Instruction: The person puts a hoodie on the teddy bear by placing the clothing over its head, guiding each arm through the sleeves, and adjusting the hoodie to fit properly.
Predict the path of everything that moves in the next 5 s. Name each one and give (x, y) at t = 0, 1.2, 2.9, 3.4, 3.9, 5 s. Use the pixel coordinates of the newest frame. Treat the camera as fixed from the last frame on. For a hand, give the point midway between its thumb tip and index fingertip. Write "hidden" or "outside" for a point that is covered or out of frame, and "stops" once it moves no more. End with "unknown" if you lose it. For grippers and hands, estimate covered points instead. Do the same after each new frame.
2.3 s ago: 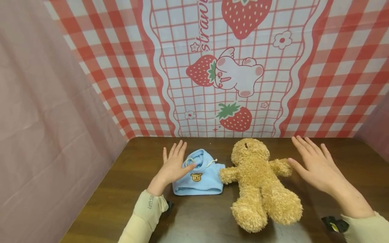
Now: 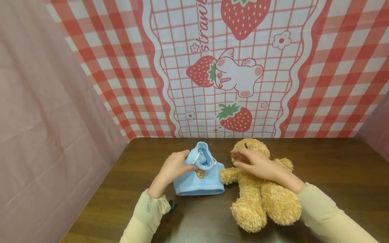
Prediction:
light blue toy hoodie: (202, 173) (221, 156) (254, 156) (248, 159) (240, 165) (240, 166)
tan teddy bear: (257, 183) (257, 183) (260, 183) (249, 186) (240, 193) (239, 193)
left hand: (198, 164) (214, 149) (239, 156) (232, 156) (224, 161) (226, 163)
right hand: (235, 157) (238, 152) (268, 147) unknown

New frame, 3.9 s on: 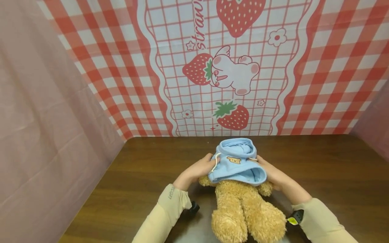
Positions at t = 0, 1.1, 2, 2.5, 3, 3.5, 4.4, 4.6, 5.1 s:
light blue toy hoodie: (237, 163) (237, 163) (236, 163) (237, 161) (237, 160) (237, 149) (233, 124) (231, 121) (231, 135)
left hand: (222, 159) (223, 161) (224, 170) (222, 158) (221, 151) (219, 139) (220, 127) (220, 126) (220, 138)

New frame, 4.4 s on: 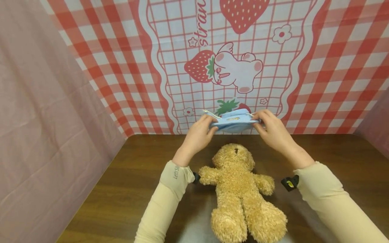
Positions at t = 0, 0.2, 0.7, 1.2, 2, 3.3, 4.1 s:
light blue toy hoodie: (235, 122) (233, 120) (233, 133) (231, 140) stops
left hand: (221, 125) (221, 125) (221, 136) (222, 148) (224, 156) (231, 154) (231, 156)
right hand: (255, 122) (255, 120) (250, 131) (248, 142) (250, 149) (251, 152) (244, 144)

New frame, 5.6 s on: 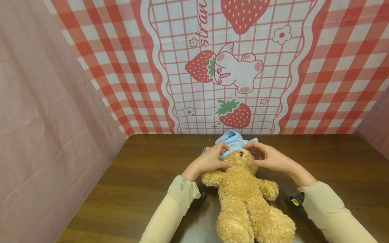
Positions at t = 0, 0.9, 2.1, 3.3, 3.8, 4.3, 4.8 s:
light blue toy hoodie: (234, 143) (235, 144) (231, 154) stops
tan teddy bear: (241, 190) (238, 189) (233, 190) (241, 194) stops
left hand: (234, 157) (229, 149) (223, 171) (216, 158) stops
right hand: (247, 154) (247, 161) (246, 172) (241, 161) (241, 163) (242, 160) (242, 159)

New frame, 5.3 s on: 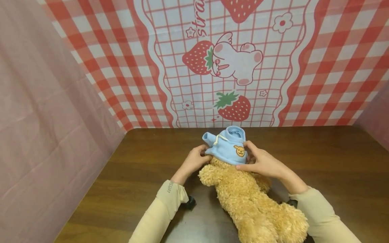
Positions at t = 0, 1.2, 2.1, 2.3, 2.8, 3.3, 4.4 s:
light blue toy hoodie: (229, 146) (235, 142) (234, 143) (230, 146) (228, 146) (227, 145) (227, 141)
tan teddy bear: (239, 189) (247, 185) (238, 184) (232, 180) (228, 181) (222, 188) (222, 190)
left hand: (215, 155) (214, 157) (218, 144) (222, 150) (215, 151) (220, 151) (223, 147)
right hand: (241, 157) (249, 149) (245, 150) (241, 151) (248, 159) (242, 154) (247, 149)

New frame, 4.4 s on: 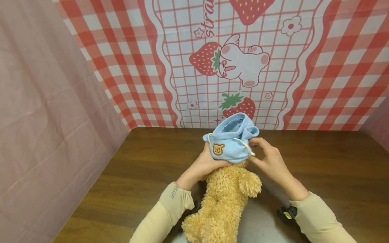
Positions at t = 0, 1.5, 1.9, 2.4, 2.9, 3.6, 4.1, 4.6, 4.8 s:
light blue toy hoodie: (232, 142) (240, 141) (239, 141) (241, 139) (240, 143) (238, 142) (234, 148) (233, 155) (233, 155)
tan teddy bear: (225, 190) (238, 182) (244, 181) (247, 177) (244, 178) (242, 174) (237, 182) (235, 190) (236, 190)
left hand: (227, 148) (223, 149) (229, 155) (222, 157) (227, 148) (231, 153) (229, 152) (232, 154) (231, 156)
right hand: (251, 150) (241, 150) (246, 155) (258, 148) (256, 151) (248, 154) (245, 164) (246, 174) (243, 165)

